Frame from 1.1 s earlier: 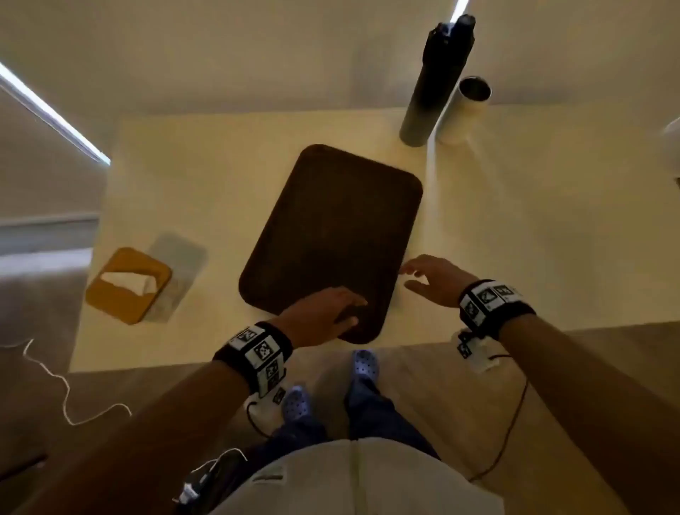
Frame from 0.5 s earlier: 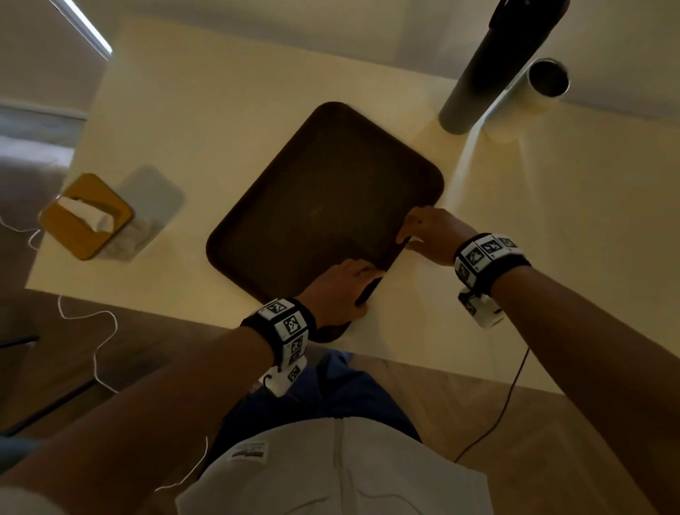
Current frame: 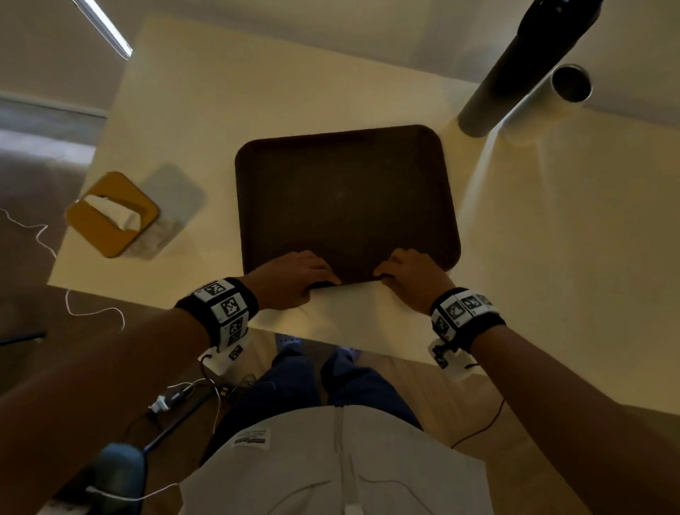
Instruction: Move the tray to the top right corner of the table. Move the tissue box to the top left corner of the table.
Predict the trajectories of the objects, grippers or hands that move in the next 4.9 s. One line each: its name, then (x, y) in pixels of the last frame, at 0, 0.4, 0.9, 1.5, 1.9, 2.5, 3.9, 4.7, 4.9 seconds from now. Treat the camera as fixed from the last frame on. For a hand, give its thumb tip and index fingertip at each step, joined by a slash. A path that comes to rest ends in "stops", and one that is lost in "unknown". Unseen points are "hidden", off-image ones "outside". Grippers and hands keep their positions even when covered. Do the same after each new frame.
dark brown tray: (346, 206) (337, 205) (337, 206) (336, 160) (335, 133) (337, 128) stops
tissue box with orange lid: (114, 214) (114, 214) (114, 214) (114, 214) (114, 214) (114, 214) (114, 214) (118, 207) (118, 164)
left hand: (305, 290)/(338, 279) (271, 271)/(281, 239) (251, 266)/(225, 218) (253, 216)/(231, 173) (253, 188)/(233, 147) (253, 179)/(233, 144) (86, 241)/(79, 175) (82, 237)/(92, 173) (80, 190)/(93, 129)
right hand: (385, 279)/(378, 273) (373, 283)/(389, 256) (389, 291)/(439, 265) (383, 244)/(431, 221) (381, 216)/(429, 193) (380, 213)/(427, 191) (150, 233)/(162, 179) (120, 241)/(145, 186) (121, 197)/(146, 143)

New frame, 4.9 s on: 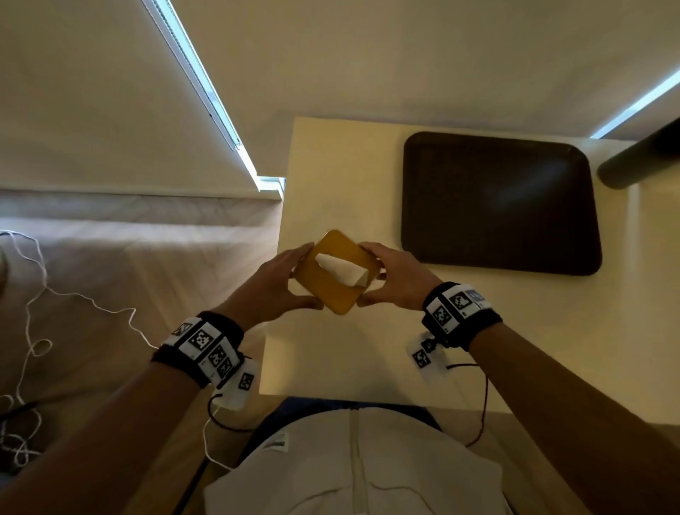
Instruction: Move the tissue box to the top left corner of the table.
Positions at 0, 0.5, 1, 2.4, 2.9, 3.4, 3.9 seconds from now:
tissue box with orange lid: (338, 272) (340, 144) (346, 136) (347, 126) (346, 131) stops
left hand: (322, 306)/(312, 244) (328, 177)/(320, 129) (335, 166)/(325, 124) (331, 140)/(329, 127) (330, 145)/(325, 130) stops
right hand: (358, 306)/(357, 248) (358, 175)/(362, 127) (362, 166)/(368, 123) (353, 145)/(362, 132) (355, 149)/(361, 134) (356, 147)/(362, 134) (357, 141)/(366, 132)

